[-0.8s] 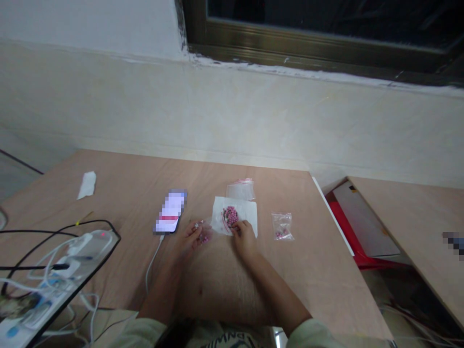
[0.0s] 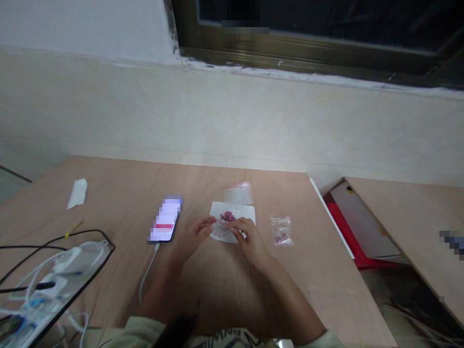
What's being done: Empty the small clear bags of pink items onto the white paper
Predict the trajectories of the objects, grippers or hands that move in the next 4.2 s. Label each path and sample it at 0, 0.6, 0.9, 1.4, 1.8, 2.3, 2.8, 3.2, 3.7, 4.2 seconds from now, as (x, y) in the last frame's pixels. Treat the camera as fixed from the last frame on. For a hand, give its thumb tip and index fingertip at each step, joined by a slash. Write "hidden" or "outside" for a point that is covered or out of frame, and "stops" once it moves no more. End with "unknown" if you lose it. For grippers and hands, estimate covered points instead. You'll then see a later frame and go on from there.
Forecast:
small clear zip bag with pink beads: (221, 230) (225, 244) (224, 242) (226, 235) (259, 231) (278, 228) (228, 234) (218, 243) (215, 257) (216, 256)
left hand: (214, 228)/(216, 223) (215, 238)/(217, 242) (218, 236)/(218, 241) (221, 229)/(223, 236) (207, 228)/(210, 231) (201, 235)/(204, 241) (217, 222)/(218, 230) (213, 239)/(211, 244) (217, 258)/(210, 261) (218, 253)/(210, 261)
right hand: (231, 227)/(224, 227) (234, 237)/(235, 240) (229, 235)/(229, 237) (229, 228)/(229, 232) (262, 231)/(262, 239) (285, 227)/(282, 232) (238, 231)/(235, 236) (227, 235)/(229, 240) (212, 248)/(217, 260) (220, 252)/(220, 260)

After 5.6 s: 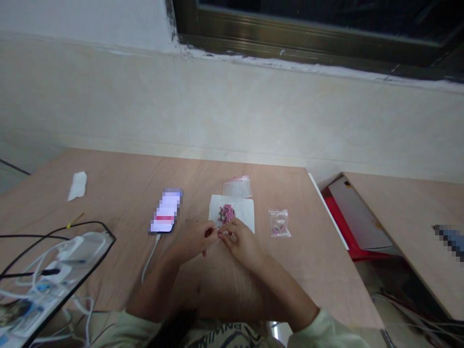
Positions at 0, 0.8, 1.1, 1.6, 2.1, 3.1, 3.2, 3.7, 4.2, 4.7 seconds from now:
small clear zip bag with pink beads: (215, 242) (226, 232) (226, 231) (227, 238) (280, 220) stops
small clear zip bag: (236, 187) (236, 187) (236, 187) (236, 187) (236, 187) (239, 187) (238, 187) (230, 218) (217, 245) (213, 240)
left hand: (218, 234)/(214, 241) (216, 224)/(215, 231) (220, 226)/(219, 230) (220, 228)/(220, 234) (207, 223)/(207, 229) (204, 225)/(205, 232) (204, 225)/(204, 232) (218, 217)/(220, 218) unknown
right hand: (222, 234)/(218, 235) (235, 223)/(235, 227) (232, 222)/(231, 224) (235, 232)/(232, 237) (287, 216)/(286, 218) (250, 191)/(246, 191) (253, 190)/(249, 190) (243, 209)/(241, 214) (216, 238)/(220, 246) (221, 240)/(222, 245)

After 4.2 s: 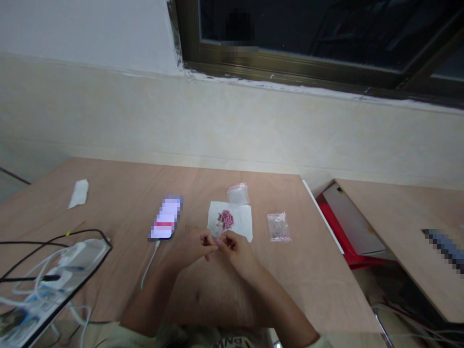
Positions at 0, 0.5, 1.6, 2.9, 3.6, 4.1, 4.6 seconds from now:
small clear zip bag: (217, 246) (213, 241) (207, 227) (210, 226) (209, 226) (206, 224) (210, 226)
right hand: (216, 241)/(219, 249) (220, 244)/(222, 248) (231, 230)/(227, 229) (220, 227)/(217, 225) (217, 227)/(213, 226) (221, 231)/(218, 232) (228, 229)/(227, 228)

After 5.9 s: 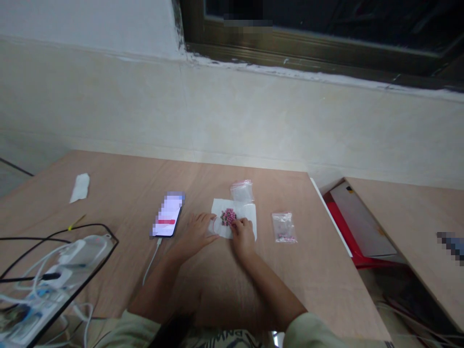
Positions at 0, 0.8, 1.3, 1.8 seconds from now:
small clear zip bag: (212, 226) (221, 226) (221, 235) (227, 236)
left hand: (216, 235)/(216, 219) (221, 232)/(222, 217) (216, 224)/(217, 222) (219, 227)/(217, 230)

